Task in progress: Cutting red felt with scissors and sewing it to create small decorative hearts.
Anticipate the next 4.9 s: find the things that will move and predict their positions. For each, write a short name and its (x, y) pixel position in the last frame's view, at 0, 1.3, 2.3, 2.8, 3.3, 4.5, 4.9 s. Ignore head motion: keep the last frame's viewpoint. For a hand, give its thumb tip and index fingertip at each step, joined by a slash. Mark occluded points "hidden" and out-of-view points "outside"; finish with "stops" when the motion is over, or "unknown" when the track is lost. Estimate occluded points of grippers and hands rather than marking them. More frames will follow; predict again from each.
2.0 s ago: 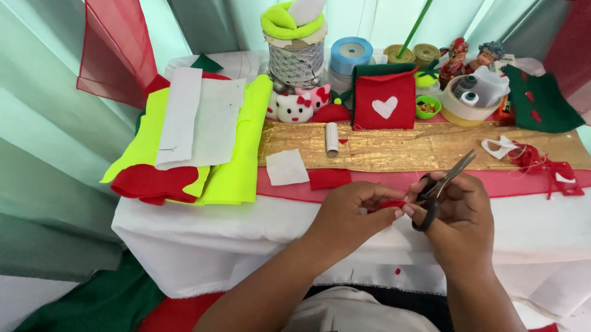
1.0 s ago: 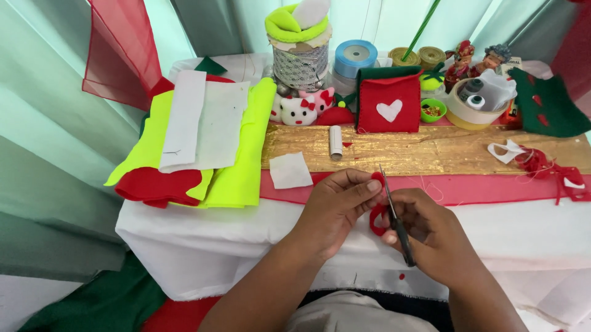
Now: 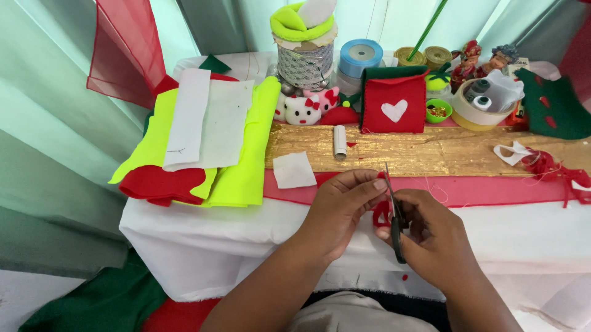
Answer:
black-handled scissors: (395, 213) (397, 210) (398, 212) (413, 222) stops
red felt scrap with cut-out holes: (381, 207) (382, 208) (383, 213) (384, 218) (385, 218) (383, 219) (382, 214)
left hand: (383, 186)/(381, 180) (380, 185)/(377, 179) (383, 190)/(383, 188) (390, 197)/(389, 198) (396, 198)/(397, 199) (390, 201)/(391, 200) (389, 194)/(378, 176)
right hand: (380, 233)/(395, 198) (386, 231)/(394, 200) (382, 234)/(396, 199) (408, 245)/(407, 207) (403, 248)/(405, 215) (410, 252)/(414, 216) (404, 245)/(402, 217)

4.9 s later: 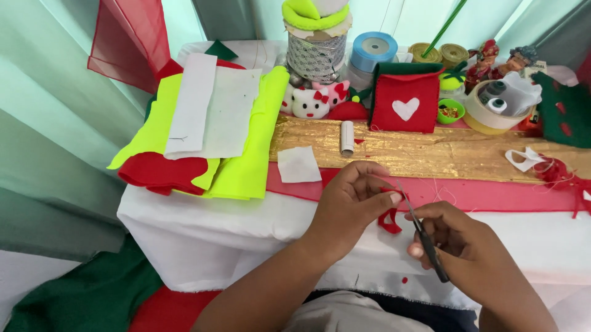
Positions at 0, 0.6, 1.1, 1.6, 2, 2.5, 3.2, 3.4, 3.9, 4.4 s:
black-handled scissors: (420, 231) (420, 229) (423, 229) (425, 230) (427, 229) (430, 230) (441, 198) (444, 197) stops
left hand: (398, 197)/(388, 177) (397, 197)/(383, 172) (393, 195)/(380, 166) (397, 198)/(381, 164) (398, 200)/(383, 165) (399, 202)/(383, 164) (395, 196)/(396, 177) (396, 196)/(391, 185) (389, 188)/(377, 182) (391, 191)/(381, 183)
right hand: (409, 249)/(408, 220) (407, 246)/(408, 219) (411, 250)/(410, 219) (413, 252)/(415, 222) (416, 252)/(415, 223) (421, 253)/(417, 223) (417, 216)/(436, 187) (423, 215)/(436, 187) (431, 211)/(438, 187) (429, 213)/(438, 187)

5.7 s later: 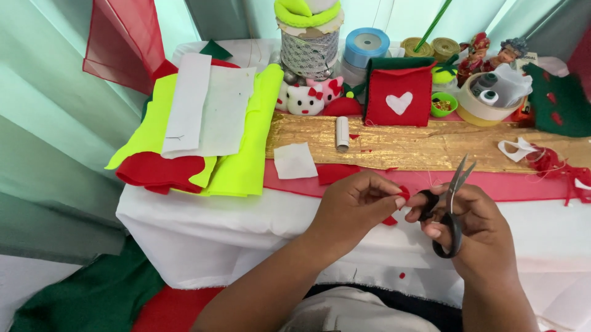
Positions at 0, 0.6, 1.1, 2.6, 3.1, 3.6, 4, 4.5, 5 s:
black-handled scissors: (448, 206) (451, 209) (445, 207) (427, 229) (424, 229) (420, 229) (424, 230) (425, 231) (430, 234)
red felt scrap with cut-out holes: (396, 205) (394, 206) (395, 199) (392, 214) (394, 215) (395, 218) (394, 215) (388, 210) (385, 208)
left hand: (402, 201)/(400, 197) (401, 198)/(393, 174) (397, 202)/(393, 168) (401, 207)/(386, 145) (402, 210)/(387, 144) (402, 208)/(386, 144) (405, 209)/(385, 143) (401, 209)/(379, 142) (402, 211)/(374, 140)
right hand: (426, 229)/(436, 195) (429, 234)/(440, 196) (422, 228)/(433, 192) (413, 258)/(423, 216) (409, 256)/(417, 214) (406, 255)/(415, 214) (414, 255)/(418, 216) (428, 253)/(421, 219) (446, 257)/(420, 223)

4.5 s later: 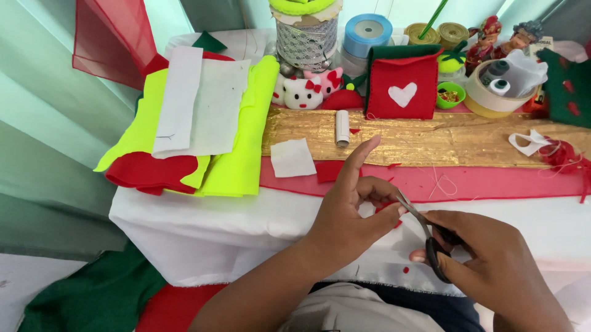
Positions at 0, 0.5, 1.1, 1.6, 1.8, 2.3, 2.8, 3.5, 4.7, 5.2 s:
black-handled scissors: (428, 231) (434, 234) (462, 220) (444, 200) (446, 199) (445, 194) (454, 186) (457, 185) (469, 198) (453, 199)
red felt scrap with cut-out holes: (388, 212) (385, 210) (397, 210) (400, 211) (403, 211) (410, 196) (387, 209) (397, 212) (411, 210) (398, 212)
left hand: (403, 211)/(378, 139) (404, 213)/(373, 137) (407, 209)/(375, 136) (410, 215)/(391, 142) (412, 215)/(394, 143) (408, 208)/(395, 151) (370, 188)/(386, 168) (386, 199)/(400, 189) (413, 209)/(411, 215) (419, 223)/(427, 196)
right hand: (431, 254)/(424, 219) (450, 258)/(423, 222) (443, 239)/(451, 206) (416, 221)/(436, 190) (417, 220)/(439, 188) (412, 210)/(440, 184) (426, 203)/(457, 167) (427, 201)/(450, 171) (434, 214)/(462, 190) (421, 214)/(447, 189)

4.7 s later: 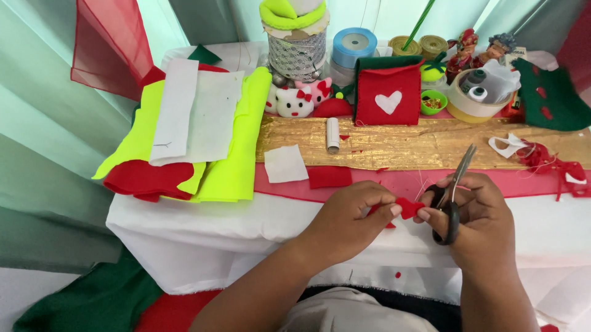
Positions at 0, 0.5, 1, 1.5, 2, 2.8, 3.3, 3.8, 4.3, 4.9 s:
black-handled scissors: (451, 196) (436, 198) (445, 180) (428, 182) (412, 174) (435, 186) stops
red felt scrap with cut-out holes: (399, 209) (387, 212) (387, 207) (388, 207) (384, 211) stops
small red felt heart: hidden hidden hidden hidden (384, 182) (389, 103) (391, 101) stops
left hand: (399, 208)/(398, 213) (405, 220)/(412, 195) (384, 194)/(382, 171) (383, 195)/(384, 163) (373, 187)/(374, 157) (380, 190)/(379, 166) stops
right hand: (420, 213)/(445, 189) (409, 213)/(431, 188) (445, 205)/(446, 159) (447, 195)/(430, 170) (425, 188)/(408, 172) (406, 96)/(400, 104) (404, 95)/(404, 102) (412, 96)/(409, 94) (402, 103)/(395, 96) (396, 105)/(401, 90)

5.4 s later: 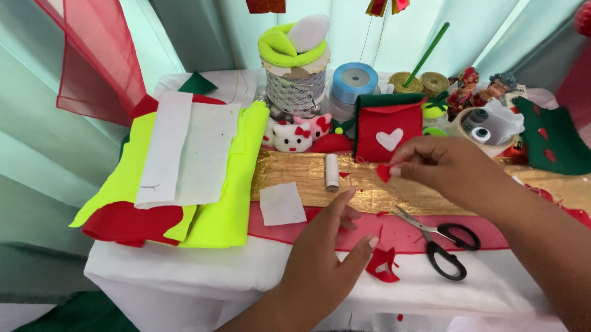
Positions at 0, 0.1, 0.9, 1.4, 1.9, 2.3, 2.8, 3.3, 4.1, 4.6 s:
black-handled scissors: (436, 239) (436, 239) (434, 242) (431, 258) (401, 273) (394, 272) (392, 271) (391, 271) (393, 269) (407, 261)
small red felt heart: (383, 172) (380, 195) (358, 234) (367, 236) (364, 241) (362, 242) (363, 244) stops
left hand: (372, 240)/(353, 190) (375, 242)/(355, 189) (360, 244)/(346, 240) (369, 244)/(362, 219) (365, 246)/(362, 206) (363, 247)/(355, 198) (367, 250)/(358, 200) stops
right hand: (391, 167)/(391, 175) (388, 188)/(386, 193) (441, 260)/(429, 227) (417, 275)/(427, 235) (388, 295)/(394, 258) (379, 297)/(387, 259) (377, 297)/(385, 256) (388, 294)/(388, 255) (389, 293)/(388, 252) (394, 282)/(403, 246)

